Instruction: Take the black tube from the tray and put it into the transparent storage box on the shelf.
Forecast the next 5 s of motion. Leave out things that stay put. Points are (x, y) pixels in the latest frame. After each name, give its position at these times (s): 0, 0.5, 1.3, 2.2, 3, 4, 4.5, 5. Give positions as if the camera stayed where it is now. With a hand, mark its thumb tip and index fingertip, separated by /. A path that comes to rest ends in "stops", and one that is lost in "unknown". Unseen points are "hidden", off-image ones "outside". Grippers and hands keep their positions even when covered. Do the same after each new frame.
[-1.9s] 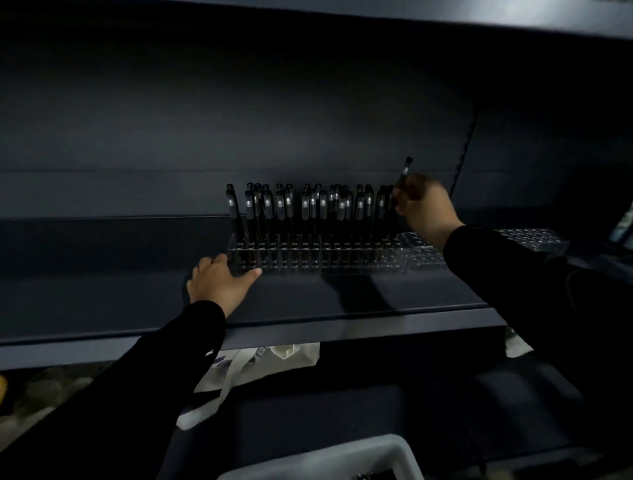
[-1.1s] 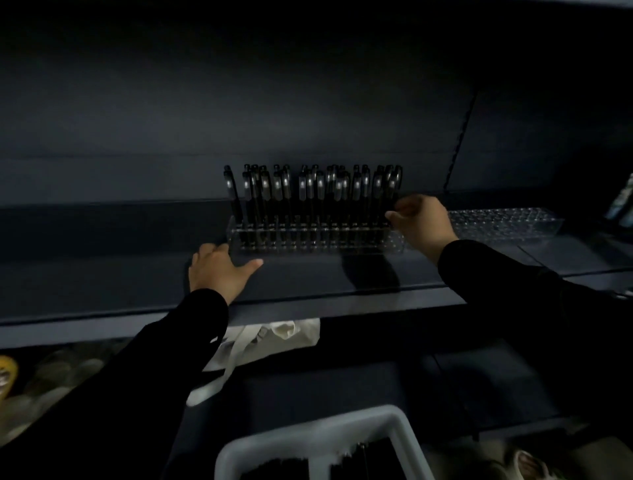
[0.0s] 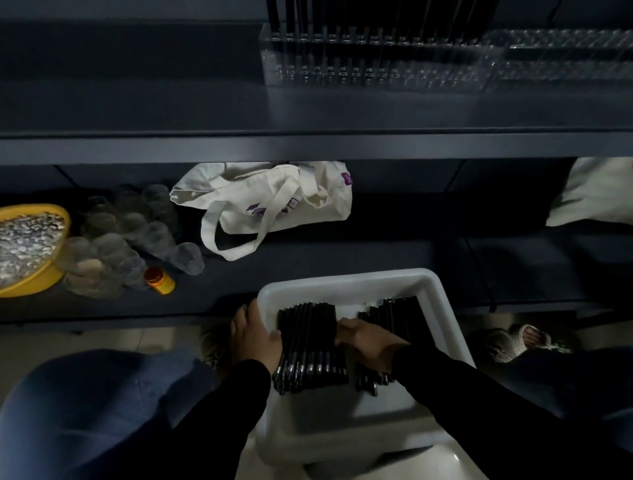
black pen: hidden (344, 329) (451, 131) outside outside stops
left hand: (274, 331)/(254, 299) (276, 330)/(253, 299) (283, 186)/(250, 139) (284, 72)/(262, 63) (283, 136)/(264, 101) (271, 336)/(263, 313) stops
right hand: (351, 346)/(336, 340) (346, 341)/(338, 339) (438, 125)/(464, 135) outside (469, 84)/(474, 77) (377, 344)/(380, 353) (386, 361)/(369, 355) (392, 375)/(377, 359)

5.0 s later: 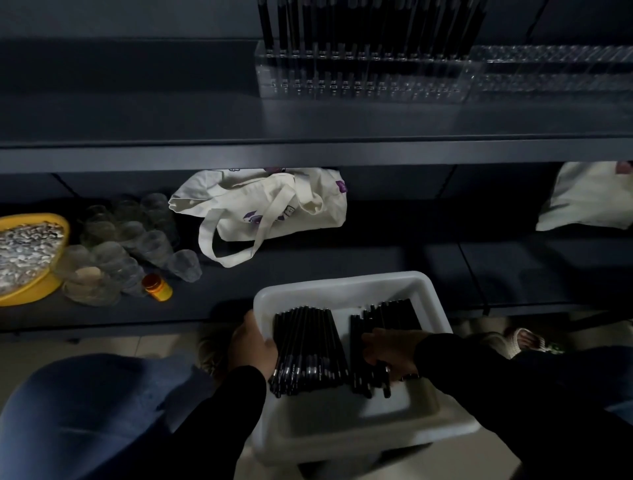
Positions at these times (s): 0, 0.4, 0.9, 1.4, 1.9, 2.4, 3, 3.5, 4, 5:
black pen: hidden hidden (355, 220) outside (269, 18) stops
black pen: hidden hidden hidden hidden hidden hidden hidden hidden (372, 239) (284, 1)
left hand: (264, 341)/(258, 318) (264, 341)/(257, 316) (267, 263)/(252, 237) (271, 77)/(237, 61) (265, 85)/(259, 79) (254, 90)/(246, 76) (268, 335)/(251, 317) (266, 336)/(252, 316) (267, 251)/(253, 233) (274, 88)/(258, 79)
right hand: (386, 377)/(371, 361) (366, 348)/(357, 337) (353, 218)/(350, 213) outside (259, 7)/(280, 33) (331, 52)/(341, 48) (388, 332)/(373, 324) (379, 349)/(371, 345) (361, 238)/(367, 224) outside/(290, 4)

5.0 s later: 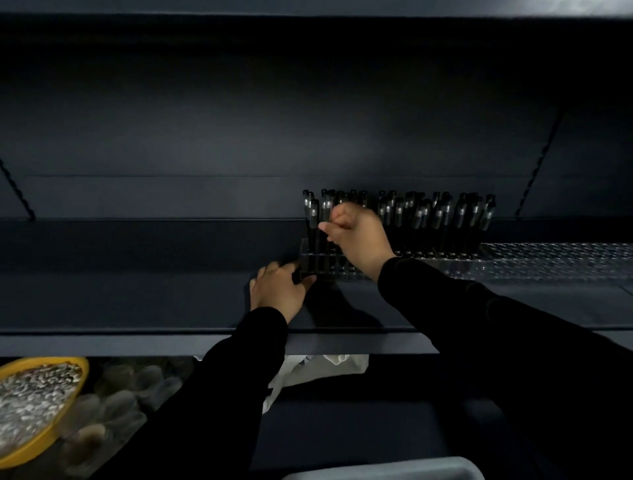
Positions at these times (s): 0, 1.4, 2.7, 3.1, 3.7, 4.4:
black pen: hidden hidden hidden hidden (423, 344) (336, 212)
left hand: (312, 273)/(297, 261) (311, 273)/(297, 271) outside outside (297, 372)/(288, 348) (313, 270)/(297, 257)
right hand: (322, 222)/(330, 223) (320, 230)/(330, 232) outside outside (416, 349)/(432, 357) (336, 207)/(339, 217)

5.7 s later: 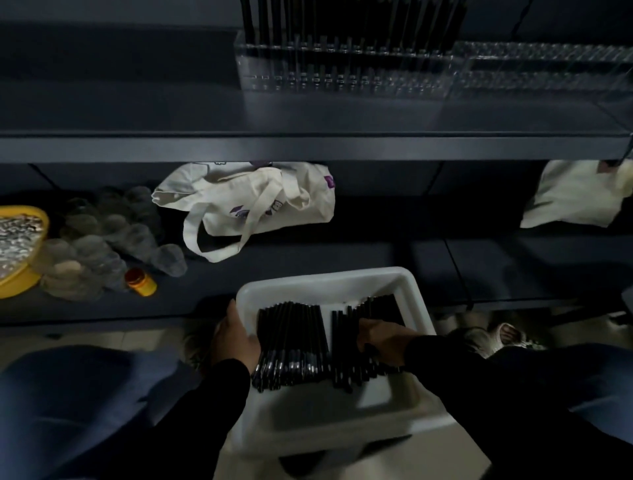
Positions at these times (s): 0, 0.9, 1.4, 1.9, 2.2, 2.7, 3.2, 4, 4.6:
black pen: hidden (357, 91) outside outside outside outside hidden hidden hidden
left hand: (254, 332)/(232, 299) (252, 133)/(230, 105) (262, 83)/(234, 66) (259, 81)/(237, 70) (257, 78)/(243, 86) (254, 79)/(245, 101) (255, 158)/(231, 125) (248, 359)/(249, 347) (257, 351)/(251, 344)
right hand: (370, 350)/(365, 353) (353, 76)/(374, 62) outside outside outside outside (370, 140)/(373, 123) (395, 352)/(378, 355) (377, 345)/(373, 344)

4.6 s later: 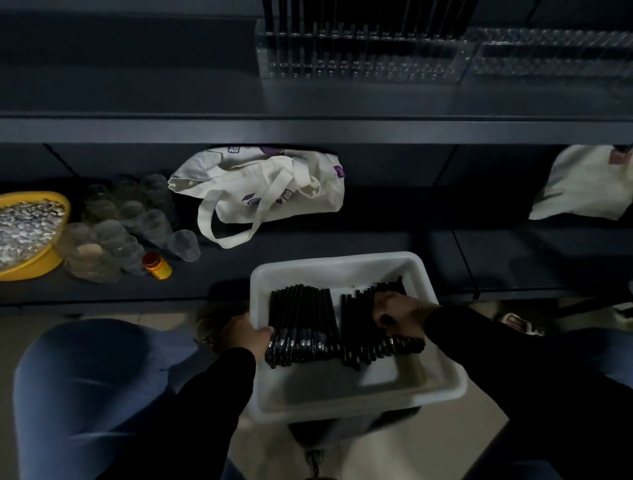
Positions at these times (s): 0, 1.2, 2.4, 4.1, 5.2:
left hand: (269, 329)/(263, 323) (283, 83)/(248, 48) (286, 65)/(257, 44) (287, 294)/(259, 254) (298, 205)/(275, 172)
right hand: (385, 325)/(381, 325) outside outside (363, 323)/(355, 318) (385, 141)/(398, 137)

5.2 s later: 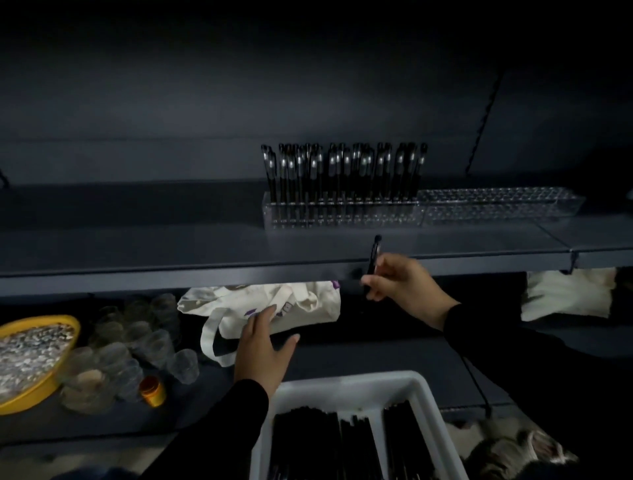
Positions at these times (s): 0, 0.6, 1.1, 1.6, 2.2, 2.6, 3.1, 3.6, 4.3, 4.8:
black pen: (372, 265) (349, 144) (322, 174) (320, 179) hidden hidden hidden hidden hidden hidden
black pen: hidden hidden hidden hidden hidden hidden hidden hidden (373, 432) (366, 273)
left hand: (296, 334)/(276, 304) (279, 221)/(258, 206) (283, 215)/(264, 209) (283, 217)/(267, 214) (286, 391)/(257, 355) (283, 456)/(260, 430) (282, 464)/(258, 427) (281, 463)/(260, 431) (281, 461)/(257, 425) (300, 320)/(287, 296)
right hand: (365, 281)/(374, 279) (338, 152)/(349, 161) (312, 180)/(327, 182) (308, 190)/(325, 191) (378, 354)/(382, 338) (395, 441)/(391, 458) (397, 466)/(392, 466) (397, 445)/(379, 431) (376, 429)/(373, 425) (363, 271)/(358, 264)

